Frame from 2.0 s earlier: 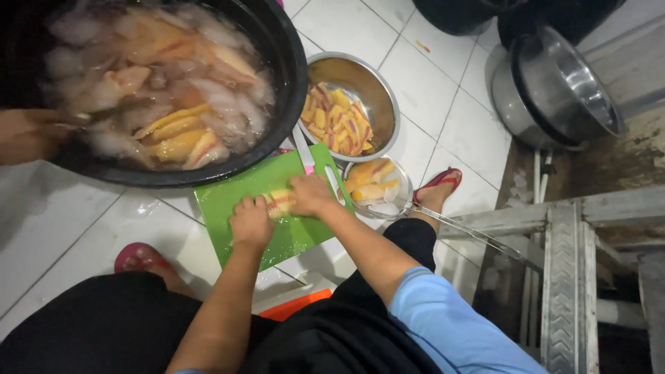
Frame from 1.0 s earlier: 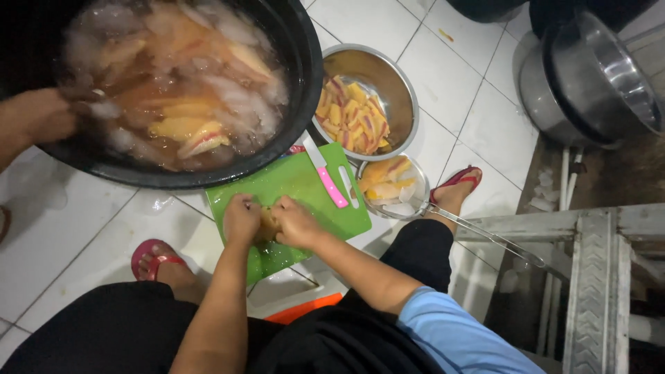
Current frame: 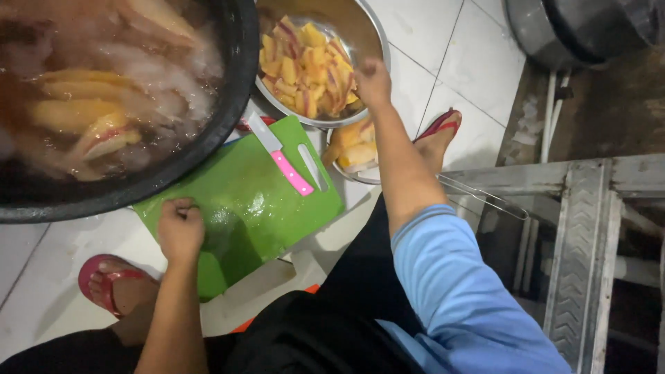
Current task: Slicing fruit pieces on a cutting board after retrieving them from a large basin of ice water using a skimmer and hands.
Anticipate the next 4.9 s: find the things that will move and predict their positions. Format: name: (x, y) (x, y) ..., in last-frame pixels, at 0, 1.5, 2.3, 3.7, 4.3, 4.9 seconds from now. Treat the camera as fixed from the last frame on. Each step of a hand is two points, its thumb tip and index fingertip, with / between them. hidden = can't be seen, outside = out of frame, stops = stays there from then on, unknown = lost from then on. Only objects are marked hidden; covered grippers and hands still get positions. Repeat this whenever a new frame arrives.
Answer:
pink-handled knife: (276, 154) (276, 154) (276, 154) (256, 228) (260, 221) (247, 227)
long yellow slice with red stripe: (351, 136) (340, 170) (238, 195) (234, 198) stops
left hand: (189, 213)/(190, 205) (233, 210)/(217, 192) (209, 221)/(206, 211) (180, 198)/(183, 192) stops
right hand: (355, 72)/(364, 64) (360, 158)/(356, 145) (281, 179)/(280, 152) (266, 241)/(277, 234) (270, 235)/(280, 228) (261, 242)/(273, 235)

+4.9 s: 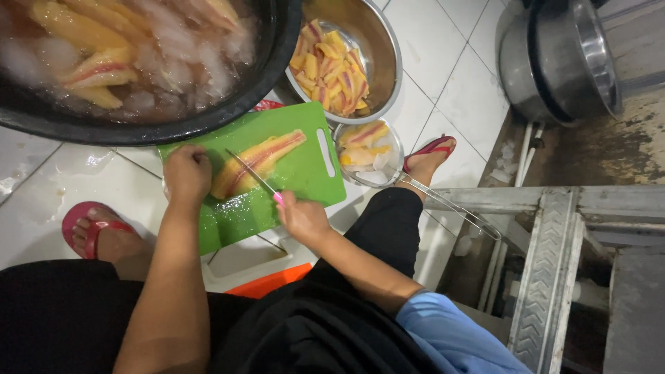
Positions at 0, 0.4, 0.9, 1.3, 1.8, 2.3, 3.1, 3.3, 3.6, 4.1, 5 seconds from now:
pink-handled knife: (269, 188) (287, 172) (277, 183) (266, 190) (266, 189) (285, 170) (267, 189) (267, 188) (267, 190) (267, 190) (285, 197)
left hand: (202, 159)/(205, 154) (202, 160)/(206, 155) (203, 160)/(207, 156) (206, 162)/(208, 157) (240, 178)/(228, 164) (239, 176)/(232, 169) (217, 168)/(219, 161) (231, 168)/(226, 164) (244, 177)/(229, 163) (231, 173)/(227, 169) (244, 182)/(229, 166)
right hand: (275, 208)/(285, 205) (292, 194)/(301, 192) (278, 203)/(290, 199) (273, 211)/(284, 208) (273, 208)/(284, 205) (289, 191)/(299, 189) (273, 209)/(284, 208) (274, 209)/(285, 209) (272, 211)/(284, 209) (274, 211)/(286, 209) (290, 216)/(302, 213)

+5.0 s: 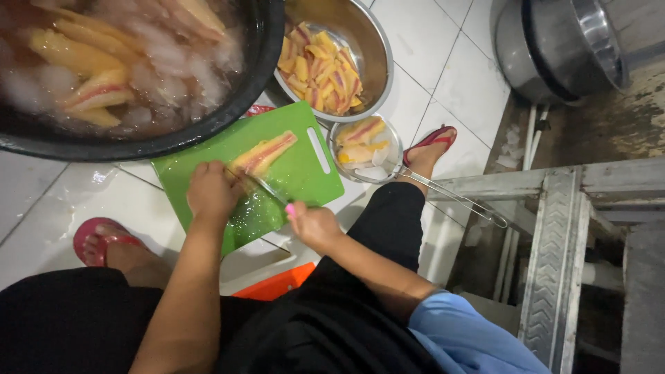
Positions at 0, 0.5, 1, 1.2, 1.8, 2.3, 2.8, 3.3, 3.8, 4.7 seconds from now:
pink-handled knife: (281, 199) (281, 179) (304, 149) (310, 137) (305, 159) stops
long yellow slice with red stripe: (256, 160) (261, 156) (258, 155) (244, 164) (244, 162) (225, 162) (290, 126) (344, 86) hidden hidden
wide yellow slice with red stripe: (361, 132) (361, 132) (361, 132) (361, 132) (361, 132) (361, 132) (361, 132) (361, 132) (367, 135) (361, 146)
left hand: (239, 188)/(223, 173) (258, 172)/(245, 156) (248, 173)/(242, 165) (234, 164)/(222, 154) (235, 146)/(223, 139) (184, 155)/(183, 153) (224, 166)/(209, 151) (248, 161)/(224, 144) (255, 153)/(231, 138) (249, 163)/(232, 137)
right hand: (286, 218)/(297, 214) (286, 195)/(296, 195) (301, 166)/(310, 168) (306, 153)/(314, 142) (275, 160)/(284, 154) (227, 177)/(222, 161) (287, 131)/(289, 128) (345, 85)/(350, 76) (363, 134)/(380, 135) (369, 152)/(375, 150)

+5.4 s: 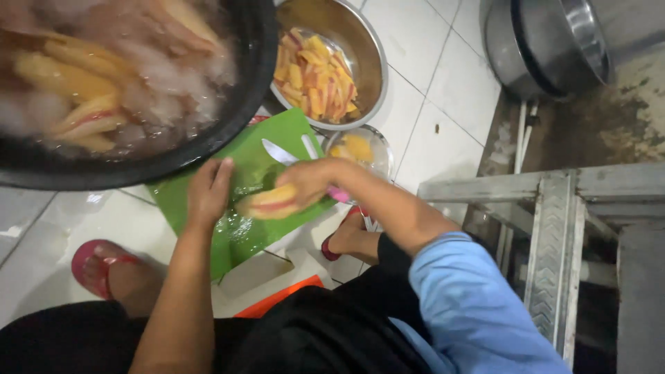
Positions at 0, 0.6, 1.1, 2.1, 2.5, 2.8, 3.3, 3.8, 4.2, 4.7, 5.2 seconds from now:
pink-handled knife: (296, 165) (309, 172) (283, 197) (258, 203) (273, 190) (274, 190) (280, 193) (291, 193) (282, 193) (272, 181) (264, 203)
wide yellow slice with red stripe: (272, 202) (260, 187) (257, 193) (257, 193) (269, 182) (270, 181) (271, 178) (269, 180) (270, 180) (273, 178) (266, 180)
left hand: (231, 159)/(232, 167) (230, 193)/(228, 187) (199, 183)/(204, 178) (205, 180)/(209, 176) (265, 197)/(252, 179) (268, 200)/(256, 179) (266, 196)/(253, 181) (270, 200)/(254, 174) (270, 199)/(255, 176) (269, 199)/(256, 180) (255, 204)/(243, 191)
right hand: (301, 210)/(278, 196) (314, 186)/(318, 176) (292, 217)/(285, 194) (272, 229)/(264, 205) (285, 218)/(279, 194) (288, 215)/(279, 194) (289, 198)/(288, 177) (298, 220)/(296, 194) (299, 221)/(287, 198) (287, 208)/(278, 183) (285, 235)/(272, 209)

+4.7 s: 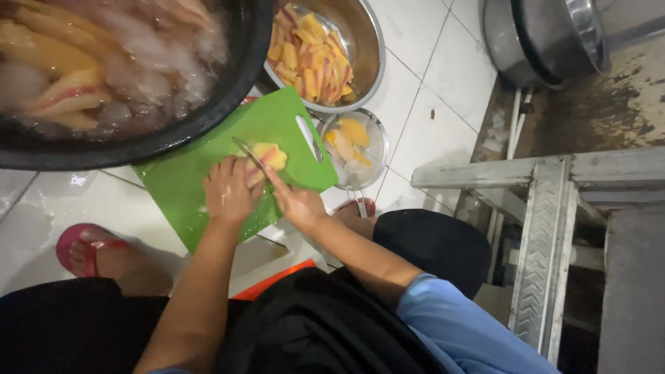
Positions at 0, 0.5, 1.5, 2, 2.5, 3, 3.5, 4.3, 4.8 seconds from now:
pink-handled knife: (261, 165) (253, 188) (291, 132) stops
wide yellow slice with red stripe: (262, 163) (255, 165) (253, 169) (253, 171) (258, 169) (271, 145) (262, 133) (318, 63) hidden
left hand: (258, 185)/(245, 165) (244, 190)/(231, 177) (254, 204)/(239, 192) (218, 182)/(212, 179) (246, 184)/(238, 148) (253, 162)/(248, 165) (256, 114)/(257, 126) (291, 152)/(267, 121) (288, 155)/(264, 124)
right hand: (277, 194)/(267, 168) (275, 222)/(261, 195) (269, 162)/(276, 150) (275, 159)/(277, 150) (264, 158)/(264, 152) (300, 130)/(299, 125) (273, 132)/(276, 131) (309, 55)/(318, 57) (400, 105)/(398, 114)

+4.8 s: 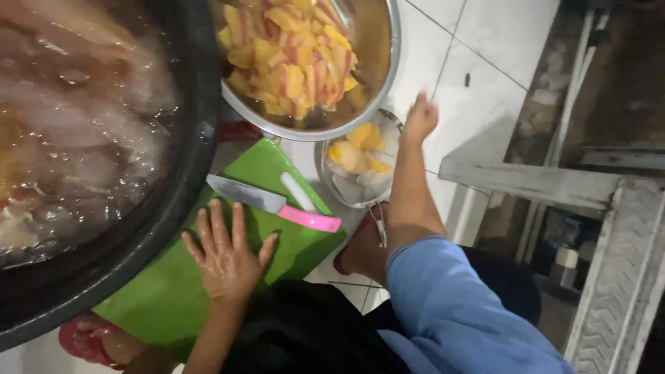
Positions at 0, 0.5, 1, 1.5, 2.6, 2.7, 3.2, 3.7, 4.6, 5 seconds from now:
pink-handled knife: (279, 207) (279, 207) (279, 207) (279, 207) (229, 296) (231, 293) (209, 273) (280, 209) (285, 211) (285, 211)
small yellow slice: (366, 136) (361, 133) (350, 143) (299, 238) (211, 267) (215, 261) (214, 263) (215, 264) (228, 303) (269, 216)
left hand: (275, 235)/(237, 205) (278, 233)/(240, 203) (274, 238)/(237, 208) (248, 247)/(240, 230) (212, 276)/(190, 252) (215, 270)/(190, 252) (216, 267)/(204, 263) (236, 277)/(216, 261) (235, 290)/(217, 271) (235, 265)/(217, 254)
right hand: (422, 93)/(420, 104) (359, 137)/(380, 134) (359, 142)/(366, 133) (314, 215)/(316, 193) (258, 322)/(239, 303) (263, 321)/(243, 302) (250, 304)/(223, 291) (263, 245)/(258, 225) (233, 290)/(232, 272) (272, 186)/(270, 177)

